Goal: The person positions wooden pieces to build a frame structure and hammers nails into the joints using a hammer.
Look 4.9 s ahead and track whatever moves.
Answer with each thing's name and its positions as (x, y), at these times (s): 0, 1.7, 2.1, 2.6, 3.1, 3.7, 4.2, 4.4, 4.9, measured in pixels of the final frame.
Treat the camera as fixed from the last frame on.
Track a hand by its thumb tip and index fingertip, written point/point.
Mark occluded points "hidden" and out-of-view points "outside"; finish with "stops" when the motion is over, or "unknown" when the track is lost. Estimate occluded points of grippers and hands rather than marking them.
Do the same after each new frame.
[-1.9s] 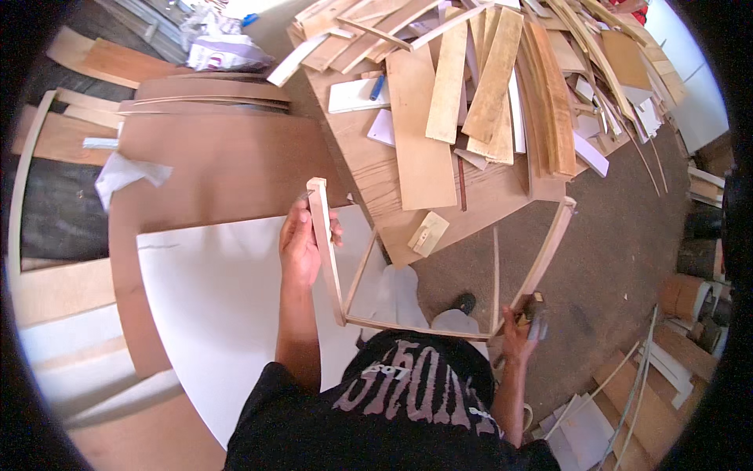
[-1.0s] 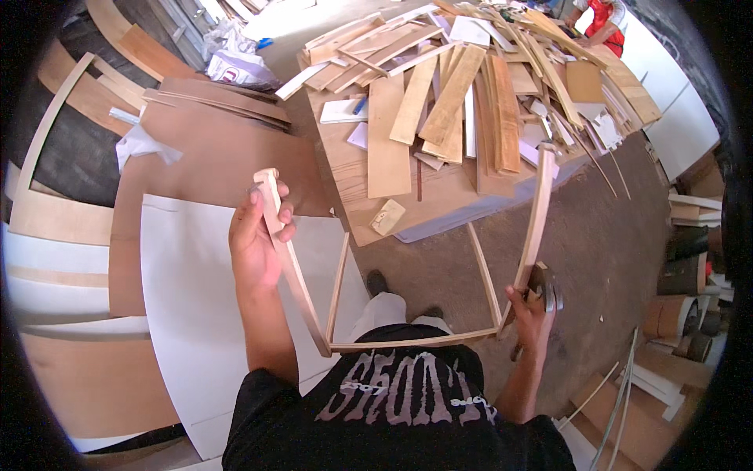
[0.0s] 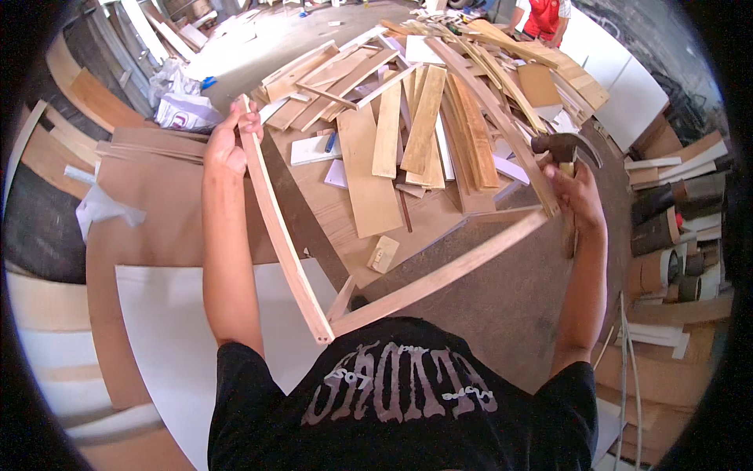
large wooden frame with two rails: (444, 277) (453, 192) (425, 197) (408, 180) (453, 172) (469, 167) (447, 184) (437, 185) (424, 198)
claw hammer: (567, 167) (441, 220) (394, 220) (378, 203) (440, 200) (473, 186) (451, 203) (435, 204) (418, 218)
small U-shaped wooden frame: (326, 95) (326, 95) (332, 105) (331, 42) (305, 36) (296, 68) (307, 66) (315, 67) (313, 63)
left hand: (235, 104)/(243, 103) (322, 111)/(325, 104) (340, 115)/(341, 109) (335, 47)/(339, 53) (324, 16)/(335, 24) (316, 44)/(320, 50) (326, 49)/(330, 57) (332, 49)/(339, 56) (330, 49)/(333, 54)
right hand: (545, 169)/(547, 157) (442, 204)/(435, 209) (398, 205)/(406, 214) (395, 188)/(402, 187) (448, 185)/(448, 185) (464, 182)/(462, 184) (446, 191)/(444, 194) (439, 193)/(430, 194) (416, 205)/(411, 209)

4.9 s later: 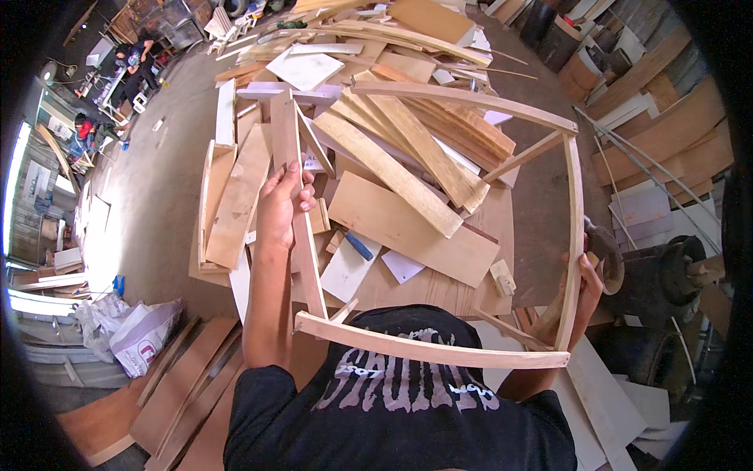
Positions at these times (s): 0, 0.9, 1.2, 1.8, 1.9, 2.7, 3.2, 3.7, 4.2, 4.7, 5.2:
large wooden frame with two rails: (576, 239) (538, 219) (510, 222) (503, 211) (502, 212) (506, 220) (534, 210) (533, 209) (534, 218) (535, 221) (533, 228)
claw hammer: (594, 259) (563, 231) (536, 235) (531, 227) (531, 231) (533, 243) (559, 232) (557, 231) (558, 240) (557, 244) (554, 252)
small U-shaped wooden frame: (296, 203) (276, 223) (265, 228) (258, 236) (261, 235) (267, 232) (262, 235) (266, 237) (261, 229) (254, 228) (249, 216)
left hand: (294, 163)/(302, 166) (270, 173)/(280, 176) (263, 180)/(274, 186) (254, 184)/(266, 189) (257, 186)/(269, 192) (265, 191)/(255, 153) (255, 185)/(264, 159) (257, 182)/(268, 155) (257, 159)/(275, 134) (252, 169)/(268, 144) (248, 161)/(266, 138)
right hand: (586, 253)/(569, 253) (555, 224)/(541, 214) (521, 235)/(516, 216) (518, 222)/(511, 216) (518, 223)/(513, 218) (518, 238)/(516, 228) (537, 233)/(533, 231) (538, 232)/(534, 236) (543, 238)/(537, 239) (545, 237)/(540, 236) (545, 245)/(534, 246)

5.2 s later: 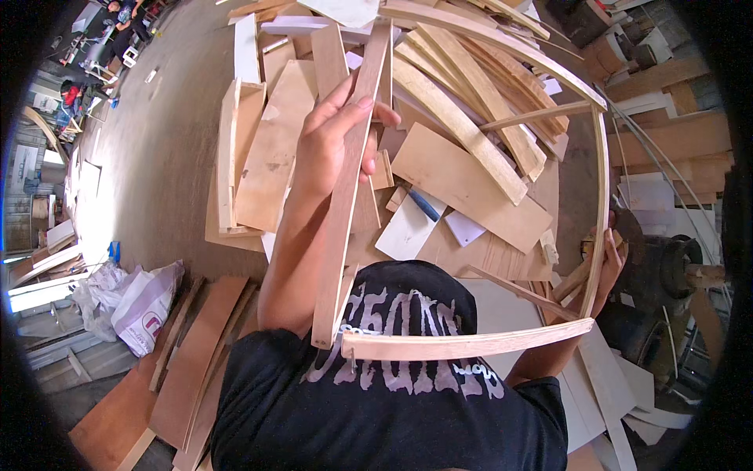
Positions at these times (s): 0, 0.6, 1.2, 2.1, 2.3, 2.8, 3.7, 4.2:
large wooden frame with two rails: (602, 212) (598, 215) (597, 216) (583, 214) (582, 212) (579, 212) (585, 219) (576, 212)
claw hammer: (618, 238) (612, 240) (612, 241) (599, 241) (599, 239) (595, 242) (598, 251) (589, 243)
small U-shaped wooden frame: (348, 174) (345, 177) (357, 170) (447, 193) (469, 192) stops
small white box with lettering: (379, 102) (379, 102) (379, 102) (379, 102) (379, 102) (379, 102) (369, 93) (326, 53)
left hand: (367, 97)/(378, 71) (359, 114)/(367, 87) (369, 111)/(375, 81) (434, 127)/(449, 111) (403, 128)/(423, 117) (376, 120)/(381, 120) (360, 114)/(354, 109) (314, 62)/(316, 60)
right hand: (611, 230)/(601, 229) (606, 234)/(598, 234) (605, 233)/(594, 232) (588, 238)/(578, 235) (589, 238)/(582, 229) (587, 239)/(572, 237) (589, 246)/(584, 239) (583, 240)/(569, 242)

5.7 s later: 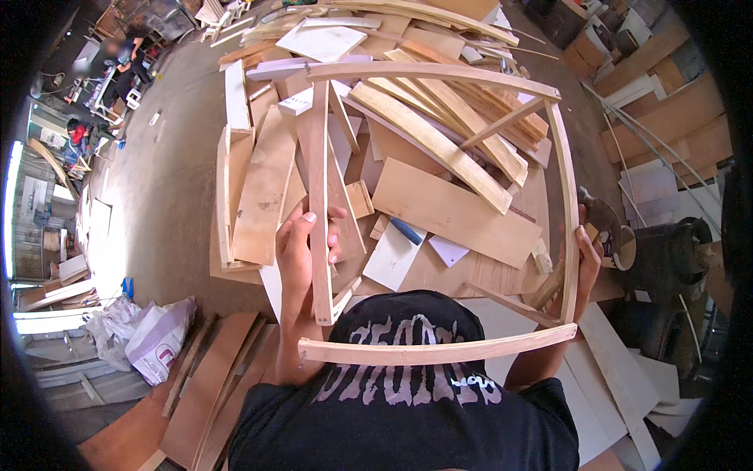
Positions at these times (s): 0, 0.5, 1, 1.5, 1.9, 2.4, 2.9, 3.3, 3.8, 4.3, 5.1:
claw hammer: (592, 232) (583, 232) (581, 234) (597, 223) (602, 220) (600, 222) (599, 226) (596, 230) (595, 234) (591, 234) (595, 239)
left hand: (309, 214)/(325, 194) (305, 208)/(292, 149) (310, 173)/(313, 152) (321, 174)/(328, 152) (320, 179)/(327, 155) (317, 179)/(325, 158) (320, 190)/(323, 156) (333, 186)/(313, 130) (334, 124)/(324, 87) (322, 97)/(320, 75) (316, 85)/(320, 73)
right hand: (579, 230)/(570, 221) (570, 226)/(563, 223) (563, 228)/(555, 226) (584, 217)/(571, 215) (589, 216)/(577, 212) (586, 217)/(575, 215) (586, 220)/(575, 221) (589, 221)/(576, 224) (584, 228)/(578, 231) (577, 227)/(577, 231) (584, 232)/(582, 221)

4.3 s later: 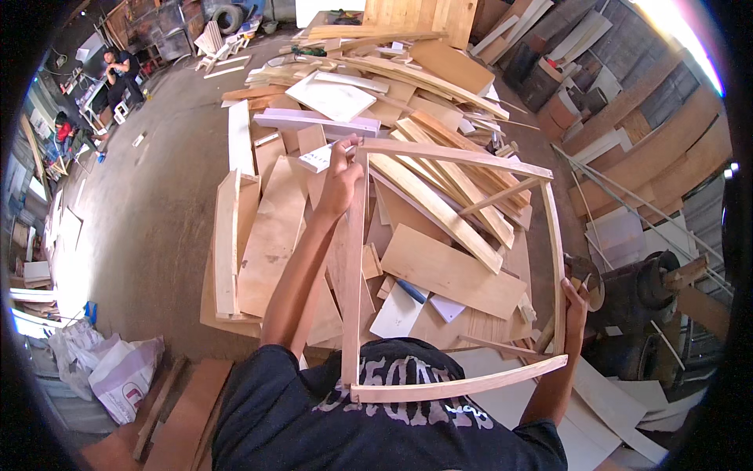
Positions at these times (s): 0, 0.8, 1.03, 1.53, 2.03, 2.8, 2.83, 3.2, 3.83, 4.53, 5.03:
large wooden frame with two rails: (558, 265) (559, 263) (558, 263) (557, 264) (559, 265) (558, 265) (557, 265) (557, 267) (526, 260) stops
claw hammer: (576, 284) (579, 287) (578, 287) (578, 285) (580, 286) (602, 258) (601, 255) (508, 158) (411, 139) stops
small U-shaped wooden frame: (353, 265) (358, 267) (350, 268) (348, 270) (351, 273) (346, 268) (346, 267) (352, 272) (377, 278) (385, 277) (388, 282)
left hand: (363, 163)/(361, 140) (361, 150)/(361, 139) (359, 150)/(358, 136) (358, 152)/(361, 139) (360, 156)/(361, 142) (352, 158)/(352, 146) (353, 158)/(352, 145) (353, 159)/(353, 148) (370, 165)/(369, 150) stops
right hand: (565, 280)/(565, 283) (569, 283)/(567, 275) (567, 284)/(566, 284) (568, 282)/(567, 281) (570, 283)/(570, 288) (595, 255)/(592, 255) (592, 252)/(590, 251) (491, 154)/(497, 177) (389, 162)/(396, 123) stops

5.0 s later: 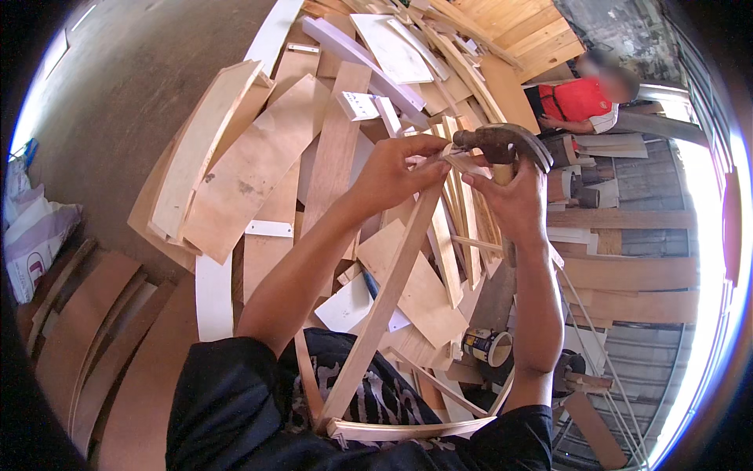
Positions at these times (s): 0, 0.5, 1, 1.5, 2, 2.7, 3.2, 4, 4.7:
claw hammer: (502, 171) (498, 170) (504, 167) (528, 140) (534, 137) (521, 141) (511, 141) (511, 144) (553, 134)
small U-shaped wooden frame: (387, 294) (381, 298) (380, 295) (380, 290) (378, 290) stops
right hand: (469, 174)/(493, 142) (464, 177)/(491, 144) (473, 165)/(493, 145) (510, 138)/(520, 144) (504, 133)/(512, 139) (493, 144)/(510, 150) (491, 140)/(506, 143) (491, 142)/(509, 147) (502, 151)/(505, 135)

